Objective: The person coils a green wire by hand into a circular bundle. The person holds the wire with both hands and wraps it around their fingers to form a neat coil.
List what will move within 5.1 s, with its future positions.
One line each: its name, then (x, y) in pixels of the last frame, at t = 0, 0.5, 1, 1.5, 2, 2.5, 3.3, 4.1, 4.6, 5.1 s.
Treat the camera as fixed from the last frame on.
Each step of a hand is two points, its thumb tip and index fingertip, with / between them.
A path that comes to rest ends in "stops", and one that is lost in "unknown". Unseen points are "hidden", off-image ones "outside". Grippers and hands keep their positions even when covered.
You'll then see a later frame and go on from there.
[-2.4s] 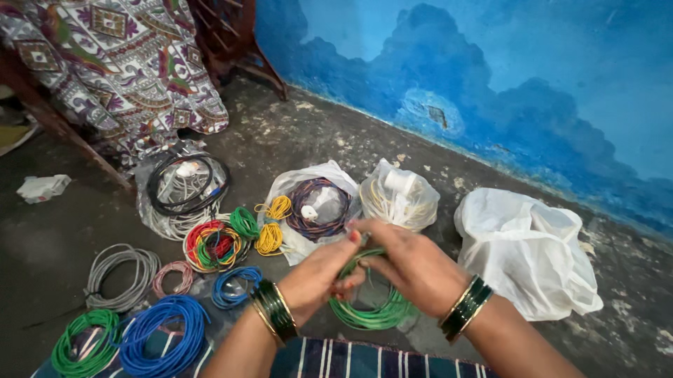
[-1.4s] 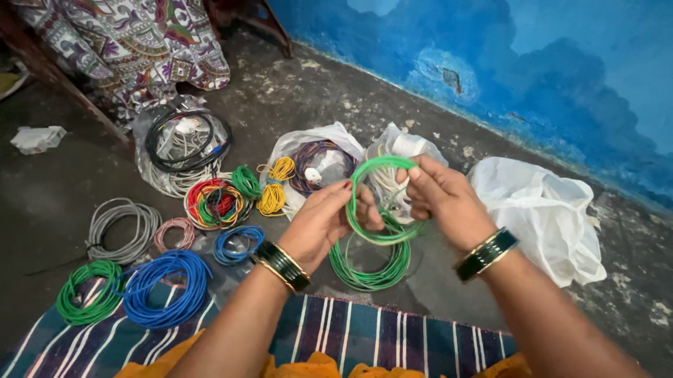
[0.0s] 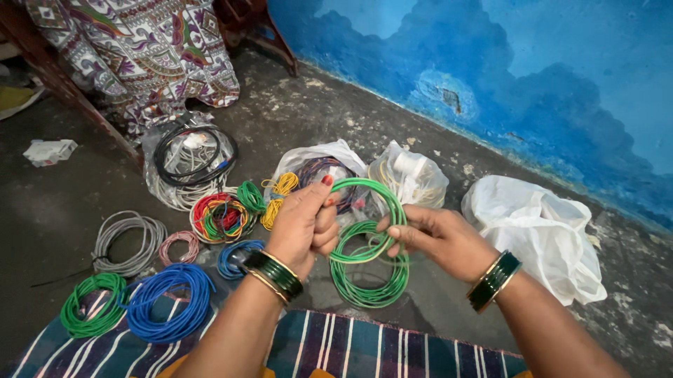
green wire coil: (361, 219) (349, 205) (377, 206) (366, 203) (376, 206) (386, 220) (403, 225) (382, 247) (360, 263) (363, 251)
left hand: (323, 180)/(328, 206) (297, 178)/(310, 200) (328, 202)/(344, 213) (333, 210)/(334, 209) (346, 217)/(349, 220) (368, 231)/(361, 226) (383, 251)/(378, 225) (337, 206)/(345, 203) (355, 217)/(349, 235) (337, 204)/(334, 224)
right hand: (394, 233)/(381, 229) (377, 230)/(357, 221) (416, 205)/(401, 206) (407, 206)/(388, 203) (393, 222)/(379, 219) (412, 213)/(408, 207) (433, 213)/(425, 206) (410, 232)/(403, 226) (378, 248)/(377, 238) (380, 241)/(404, 200)

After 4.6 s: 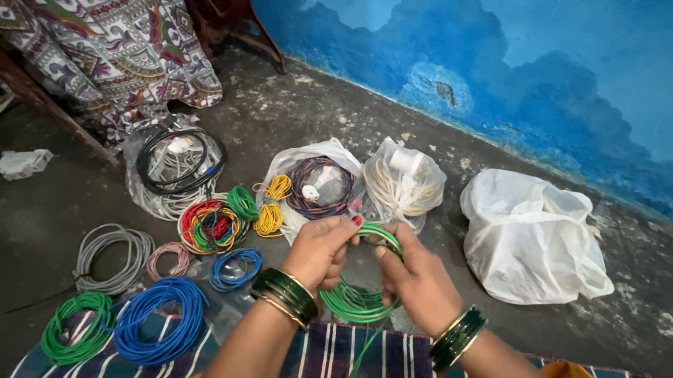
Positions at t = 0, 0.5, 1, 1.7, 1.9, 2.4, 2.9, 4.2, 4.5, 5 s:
green wire coil: (361, 270) (363, 257) (359, 252) (388, 289) (385, 282) (382, 270) (391, 254) (375, 269) (374, 272) (379, 277)
left hand: (352, 221)/(347, 241) (333, 209)/(331, 231) (317, 211)/(324, 233) (367, 238)/(373, 273) (366, 236)/(361, 259) (357, 226)/(356, 248) (346, 209)/(369, 240) (349, 224)/(357, 250) (350, 227)/(364, 251) (362, 235)/(369, 256)
right hand: (379, 254)/(377, 243) (381, 247)/(405, 203) (386, 242)/(374, 221) (388, 252)/(379, 243) (386, 247)/(376, 237) (387, 234)/(389, 226) (410, 218)/(411, 214) (387, 238)/(383, 232) (389, 240)/(372, 224) (391, 243)/(382, 228)

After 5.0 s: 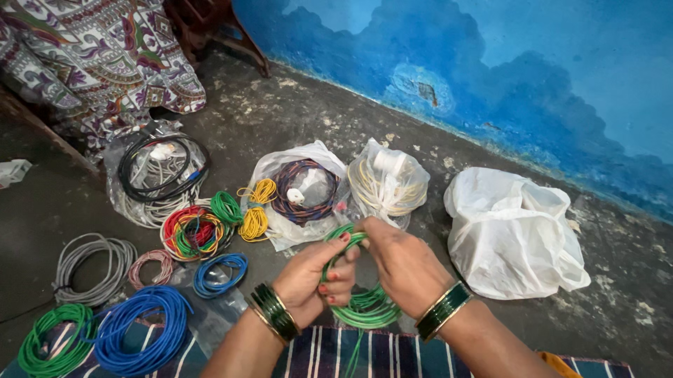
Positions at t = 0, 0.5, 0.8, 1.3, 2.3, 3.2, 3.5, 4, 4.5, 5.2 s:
green wire coil: (361, 278) (337, 230) (330, 220) (332, 218) (386, 218) (372, 214) (378, 217) (391, 207) (388, 204) (403, 191)
left hand: (343, 237)/(351, 258) (292, 206)/(301, 225) (279, 203)/(294, 223) (283, 208)/(297, 227) (349, 235)/(375, 240) (340, 230)/(356, 237) (348, 234)/(363, 242) (346, 233)/(351, 245) (388, 276)/(376, 245) (354, 279)/(348, 256)
right hand: (372, 244)/(363, 229) (373, 224)/(351, 221) (354, 240)/(343, 234) (354, 239)/(336, 233) (419, 199)/(408, 207) (405, 211)/(387, 207) (413, 205)/(397, 211) (430, 196)/(416, 204) (424, 196)/(413, 201) (440, 187)/(430, 190)

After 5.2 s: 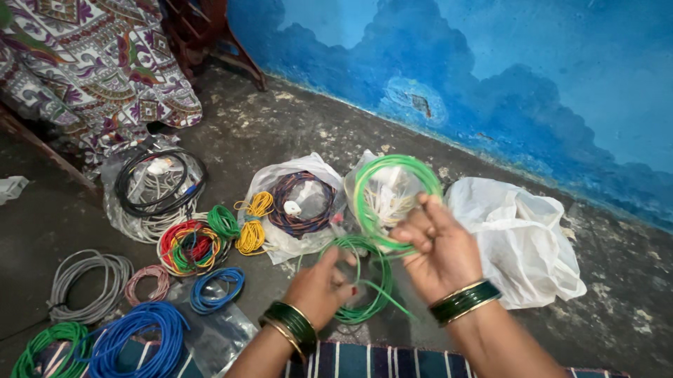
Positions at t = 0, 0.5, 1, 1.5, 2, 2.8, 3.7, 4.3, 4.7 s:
green wire coil: (397, 203) (414, 204) (395, 211) (387, 213) (364, 236) (340, 270) (344, 295) (336, 294) (335, 293)
left hand: (351, 291)/(344, 267) (251, 236)/(258, 210) (399, 309)/(401, 275) (339, 255)/(344, 255) (316, 231)/(329, 210) (317, 234)/(330, 241) (335, 252)/(338, 269) (337, 257)/(339, 268) (342, 262)/(342, 247)
right hand: (433, 198)/(423, 201) (449, 198)/(438, 202) (431, 202)/(419, 205) (424, 203)/(412, 210) (397, 216)/(386, 227) (364, 243)/(357, 255) (362, 243)/(347, 255) (360, 249)/(348, 252) (359, 255)/(351, 256)

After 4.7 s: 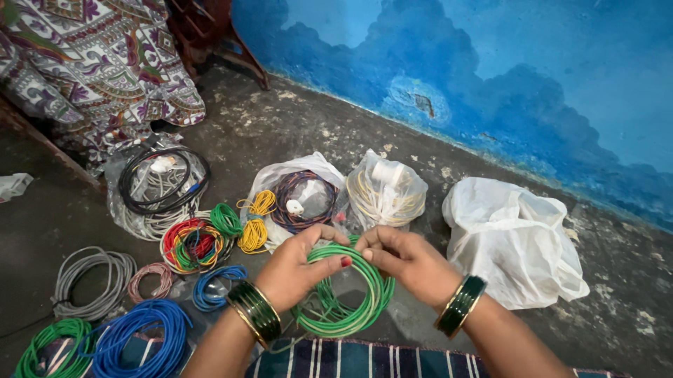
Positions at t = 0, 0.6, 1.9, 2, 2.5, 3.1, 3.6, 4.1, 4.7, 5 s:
green wire coil: (338, 291) (331, 271) (343, 271) (343, 272) (330, 240) (311, 228) (201, 209) (261, 214) (312, 226) (315, 226)
left hand: (345, 260)/(346, 245) (323, 236)/(333, 234) (318, 229)/(304, 260) (317, 228)/(302, 261) (288, 205)/(282, 248) (257, 200)/(262, 246) (134, 197)/(161, 243) (203, 195)/(216, 239) (254, 205)/(264, 253) (255, 208)/(268, 253)
right hand: (362, 253)/(354, 255) (364, 240)/(351, 240) (356, 240)/(342, 219) (360, 239)/(341, 223) (365, 227)/(338, 224) (345, 302)/(324, 286) (465, 186)/(498, 162) (400, 273)/(411, 276) (320, 324)/(322, 269) (328, 278)/(325, 227)

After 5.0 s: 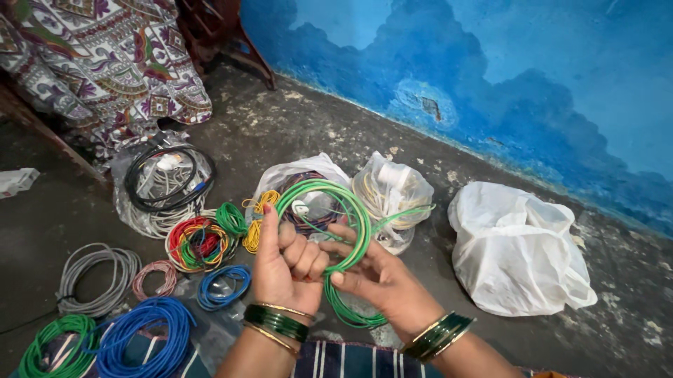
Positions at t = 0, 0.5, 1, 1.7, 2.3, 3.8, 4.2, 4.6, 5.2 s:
green wire coil: (322, 227) (333, 233) (351, 246) (330, 236) (331, 236) (331, 239) (329, 236) (318, 229) (325, 229)
left hand: (262, 208)/(275, 253) (278, 214)/(288, 260) (307, 224)/(312, 267) (282, 207)/(284, 253) (279, 202)/(280, 248) (289, 205)/(286, 248) (277, 206)/(277, 251) (265, 210)/(273, 253) (272, 213)/(289, 246)
right hand: (335, 279)/(332, 228) (349, 271)/(346, 263) (355, 276)/(351, 269) (374, 253)/(373, 229) (380, 240)/(367, 239) (378, 235)/(365, 211) (377, 236)/(358, 219) (341, 263)/(325, 243) (338, 273)/(334, 269)

